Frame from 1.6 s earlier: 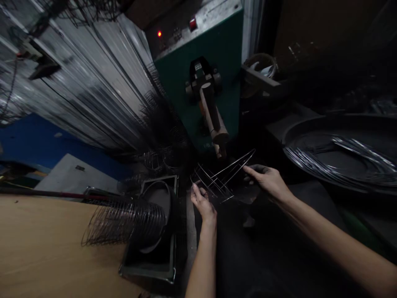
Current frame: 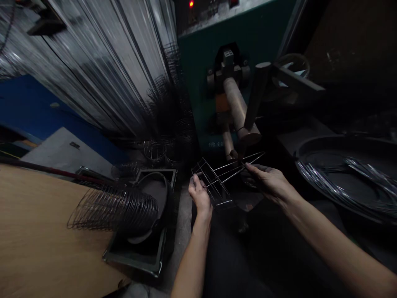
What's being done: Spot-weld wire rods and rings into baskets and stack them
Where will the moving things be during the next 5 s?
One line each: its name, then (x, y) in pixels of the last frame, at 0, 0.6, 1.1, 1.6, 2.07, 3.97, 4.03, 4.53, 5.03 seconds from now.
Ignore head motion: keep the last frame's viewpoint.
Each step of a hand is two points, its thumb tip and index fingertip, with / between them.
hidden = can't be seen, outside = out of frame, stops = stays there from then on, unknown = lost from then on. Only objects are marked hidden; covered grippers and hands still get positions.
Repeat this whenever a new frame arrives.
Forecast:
round wire basket: (216, 180) (216, 179) (215, 191) (239, 197) (238, 193) (220, 183) stops
left hand: (195, 173)/(201, 174) (193, 171)/(199, 171) (201, 193)/(207, 193) (196, 187)/(210, 190) (211, 188)/(215, 191) (195, 180)/(200, 184) (195, 180)/(201, 185) (195, 179)/(201, 182) (195, 174)/(200, 179)
right hand: (242, 164)/(244, 166) (259, 174)/(258, 174) (237, 195)/(231, 191) (256, 229)/(248, 223) outside (252, 169)/(254, 169) (250, 169)/(253, 169) (245, 168)/(249, 169) (243, 163)/(248, 167)

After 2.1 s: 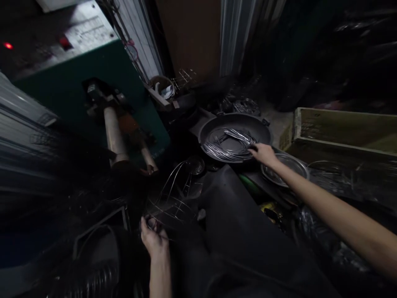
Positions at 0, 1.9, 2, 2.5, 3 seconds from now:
round wire basket: (171, 203) (144, 211) (143, 211) (141, 213) (141, 213)
left hand: (145, 216)/(150, 217) (120, 224)/(132, 222) (120, 224)/(133, 222) (117, 225)/(132, 218) (115, 220)/(129, 218)
right hand: (248, 152)/(246, 151) (158, 184)/(163, 182) (157, 185)/(161, 182) (153, 187)/(160, 183) (150, 183)/(158, 183)

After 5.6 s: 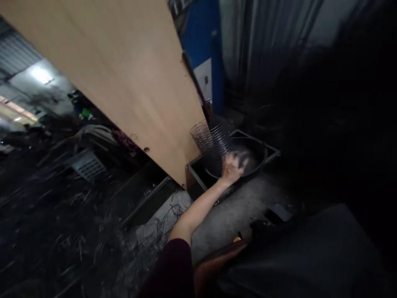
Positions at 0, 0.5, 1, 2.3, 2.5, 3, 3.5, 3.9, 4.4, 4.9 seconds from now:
round wire basket: (201, 134) (205, 128) outside outside outside outside outside hidden hidden hidden
left hand: (244, 155)/(243, 149) (196, 110)/(197, 113) (384, 159)/(356, 173) unknown

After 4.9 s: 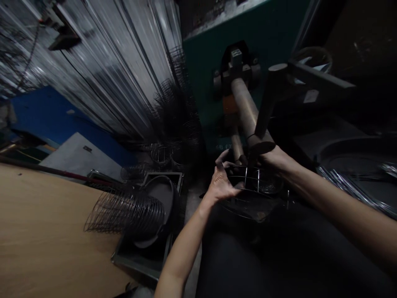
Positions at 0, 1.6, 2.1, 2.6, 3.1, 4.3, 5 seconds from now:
round wire basket: (254, 184) (255, 184) (261, 190) (261, 190) (261, 190) (247, 187) (249, 185)
right hand: (245, 151)/(254, 151) (264, 152)/(262, 159) unknown

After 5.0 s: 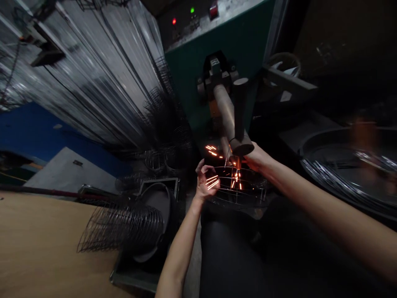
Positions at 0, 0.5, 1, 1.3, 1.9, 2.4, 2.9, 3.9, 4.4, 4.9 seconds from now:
round wire basket: (239, 185) (252, 204) outside (289, 279) (296, 275) (290, 278) (280, 266) (249, 190) (244, 182) (247, 188)
curved wire handle rod: hidden hidden (266, 188) (279, 217) (271, 200) hidden hidden hidden hidden hidden
curved wire handle rod: hidden (261, 163) (272, 179) (278, 189) (293, 213) hidden hidden hidden hidden hidden
left hand: (220, 180)/(204, 161) (239, 207)/(238, 190) (262, 254)/(243, 212) (324, 265)/(320, 247) (308, 233)/(306, 225) (312, 223)/(314, 232) (262, 282)/(265, 255) (241, 193)/(222, 171) (239, 185)/(219, 160) (238, 183)/(219, 160)
right hand: (227, 143)/(234, 146) (248, 146)/(257, 151) (323, 205)/(303, 190) (261, 186)/(251, 179) (269, 184)/(253, 171) (290, 274)/(286, 275) (274, 261)/(275, 255) (237, 158)/(244, 161) (234, 155)/(243, 154) (249, 146)/(252, 148)

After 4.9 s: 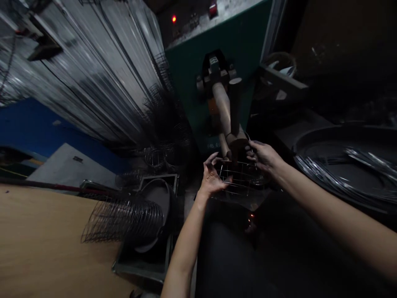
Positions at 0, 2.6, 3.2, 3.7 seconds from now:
round wire basket: (242, 180) (262, 199) (304, 293) outside
left hand: (234, 176)/(216, 154) (253, 190)/(257, 198) (234, 195)/(234, 207) (233, 189)/(239, 180)

